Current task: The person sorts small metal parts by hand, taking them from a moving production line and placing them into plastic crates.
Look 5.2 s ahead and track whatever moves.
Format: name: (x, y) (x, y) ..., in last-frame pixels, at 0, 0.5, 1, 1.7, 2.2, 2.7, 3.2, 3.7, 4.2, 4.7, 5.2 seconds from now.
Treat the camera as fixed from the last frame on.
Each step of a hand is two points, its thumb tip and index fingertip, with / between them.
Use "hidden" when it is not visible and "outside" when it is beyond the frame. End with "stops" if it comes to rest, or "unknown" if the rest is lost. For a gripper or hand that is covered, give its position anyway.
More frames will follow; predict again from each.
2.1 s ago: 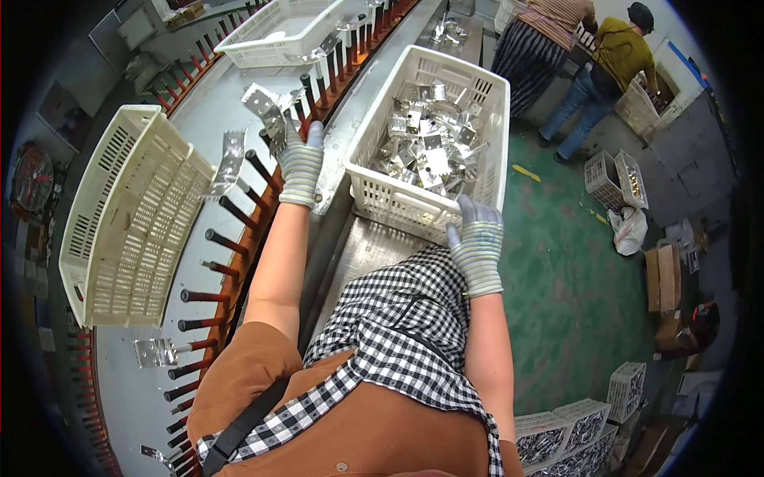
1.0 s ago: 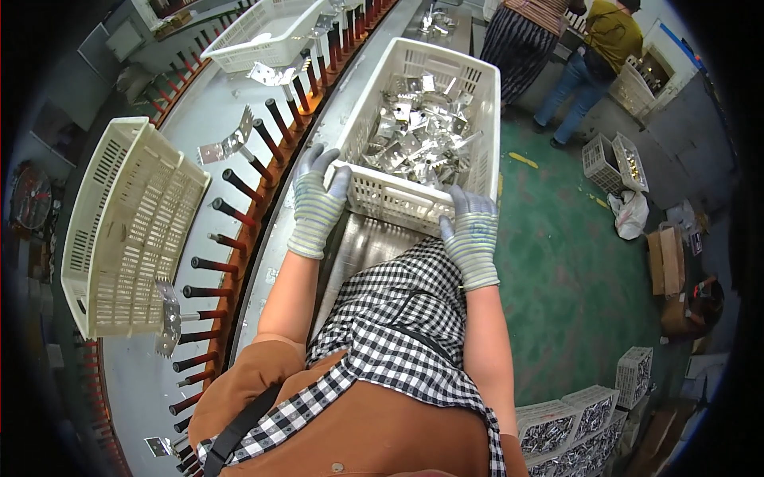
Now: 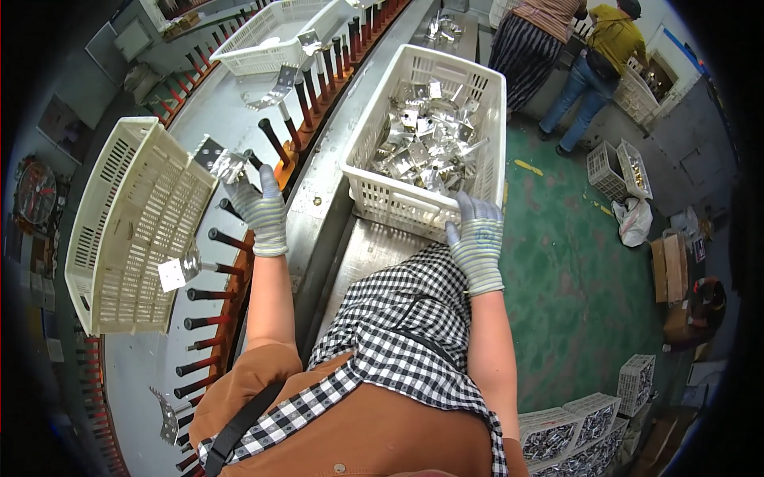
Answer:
bunch of shiny metal brackets: (222, 161) (251, 159) (267, 151) (194, 152) hidden hidden hidden hidden hidden hidden hidden
bunch of shiny metal brackets: hidden hidden hidden hidden hidden hidden (251, 116) (219, 168) (218, 194) (270, 170) (220, 183)
left hand: (266, 164)/(236, 155) (302, 163)/(275, 141) (316, 160)/(284, 138) (266, 144)/(215, 128) (419, 183)/(410, 156) (297, 177)/(268, 159) (297, 195)/(269, 177) (269, 173)/(242, 164) (265, 185)/(238, 162) (321, 179)/(287, 152) (274, 162)/(245, 162)

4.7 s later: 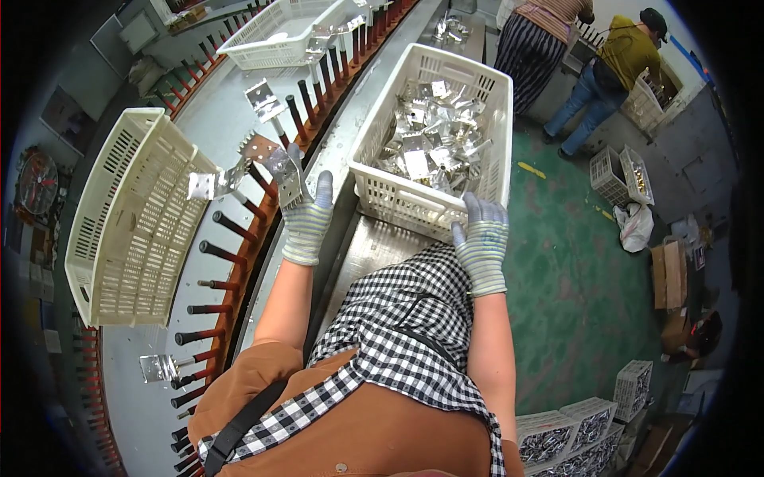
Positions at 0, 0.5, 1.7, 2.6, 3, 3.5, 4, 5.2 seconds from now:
bunch of shiny metal brackets: (277, 166) (226, 177) hidden hidden hidden hidden hidden hidden
bunch of shiny metal brackets: hidden hidden (248, 133) (352, 140) hidden hidden hidden hidden
left hand: (327, 176)/(294, 148) (281, 158)/(250, 157) (321, 180)/(297, 154) (386, 176)/(376, 150) (369, 199)/(355, 167) (320, 169)/(290, 146) (301, 163)/(272, 150) (347, 184)/(336, 160)

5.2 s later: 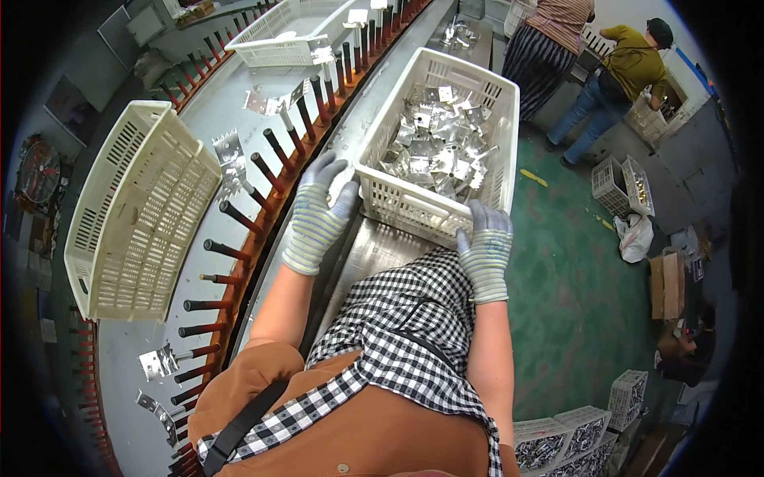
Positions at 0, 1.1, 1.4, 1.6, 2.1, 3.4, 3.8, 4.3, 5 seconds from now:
bunch of shiny metal brackets: hidden (202, 221) (183, 266) (177, 286) (230, 187) hidden hidden hidden hidden
bunch of shiny metal brackets: hidden hidden hidden hidden hidden (250, 133) (215, 189) (276, 164) (216, 177)
left hand: (352, 187)/(341, 163) (263, 248)/(225, 231) (226, 254)/(205, 242) (229, 255)/(187, 248) (285, 179)/(247, 166) (323, 188)/(300, 162) (254, 192)/(234, 183) (320, 175)/(300, 148) (260, 166)/(233, 155)

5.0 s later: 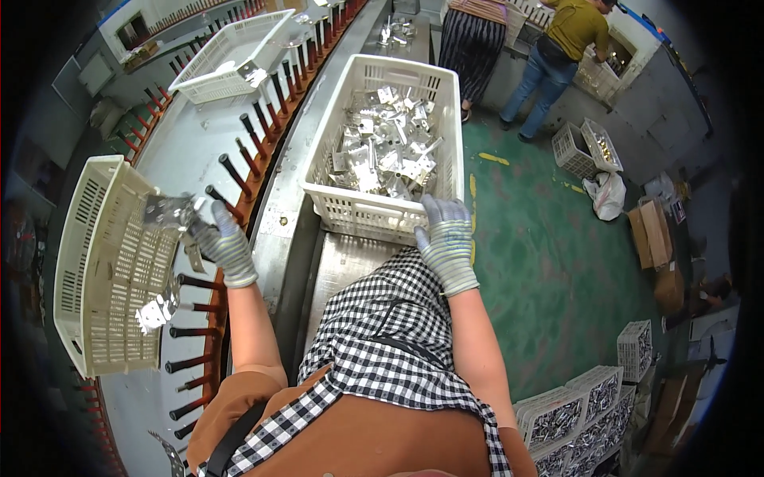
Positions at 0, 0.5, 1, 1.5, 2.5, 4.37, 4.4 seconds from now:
bunch of shiny metal brackets: (177, 219) (305, 131) hidden hidden hidden hidden hidden
bunch of shiny metal brackets: hidden hidden hidden (226, 127) (167, 223) (170, 195) (190, 170)
left hand: (215, 202)/(189, 195) (340, 164)/(325, 142) (344, 214)/(334, 181) (268, 207)/(245, 189) (212, 209)/(183, 200) (228, 184)/(204, 160) (249, 167)/(226, 142)

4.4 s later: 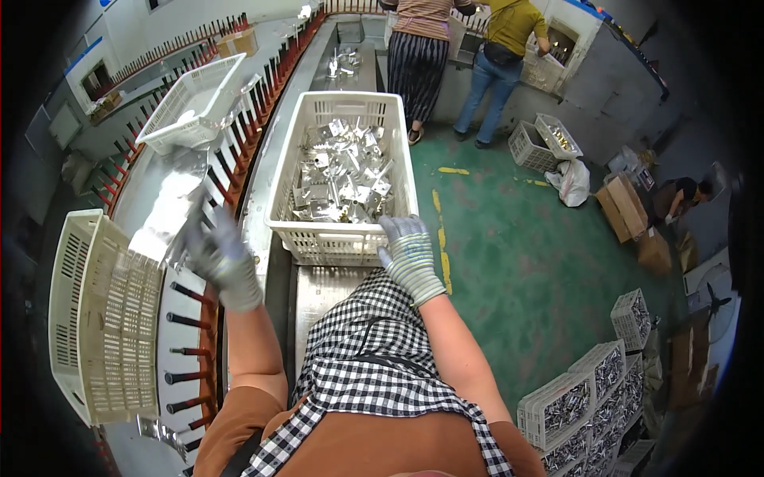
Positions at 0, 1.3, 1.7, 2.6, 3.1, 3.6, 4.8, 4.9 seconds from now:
bunch of shiny metal brackets: hidden (176, 262) (194, 218) (149, 225) hidden hidden hidden hidden
bunch of shiny metal brackets: hidden hidden hidden hidden hidden hidden (173, 212) (168, 228)
left hand: (218, 210)/(196, 189) (215, 258)/(197, 240) (233, 224)/(209, 216) (197, 205)/(168, 197) (298, 228)/(290, 211) (266, 243)/(252, 227) (225, 235)/(197, 226) (217, 236)/(191, 228)

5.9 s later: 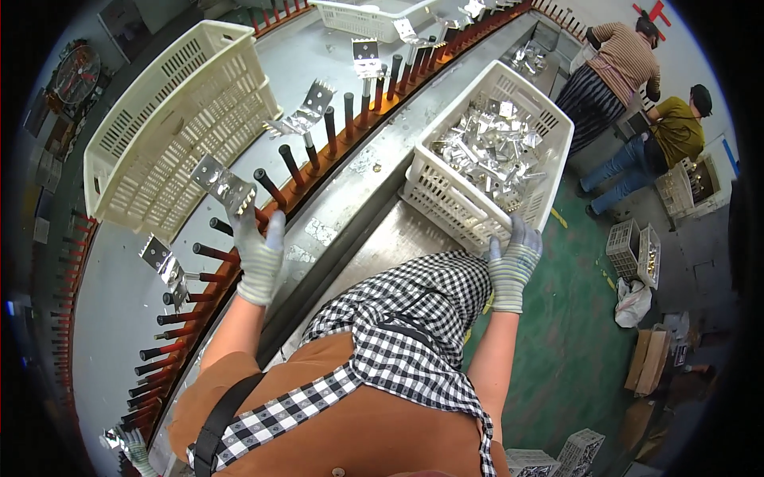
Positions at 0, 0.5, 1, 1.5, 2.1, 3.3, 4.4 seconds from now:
bunch of shiny metal brackets: (223, 185) (285, 180) (256, 153) (336, 77) hidden hidden hidden
bunch of shiny metal brackets: hidden hidden hidden hidden hidden (306, 70) (441, 32)
left hand: (269, 212)/(242, 185) (343, 205)/(310, 164) (305, 155)/(280, 133) (402, 112)/(394, 75) (375, 162)/(354, 128) (346, 83)/(321, 65) (458, 79)/(444, 62)
right hand: (496, 239)/(516, 215) (494, 239)/(514, 215) (488, 241)/(509, 217) (490, 242)/(510, 216) (491, 243)/(512, 217) (481, 231)/(504, 211) (490, 244)/(511, 219)

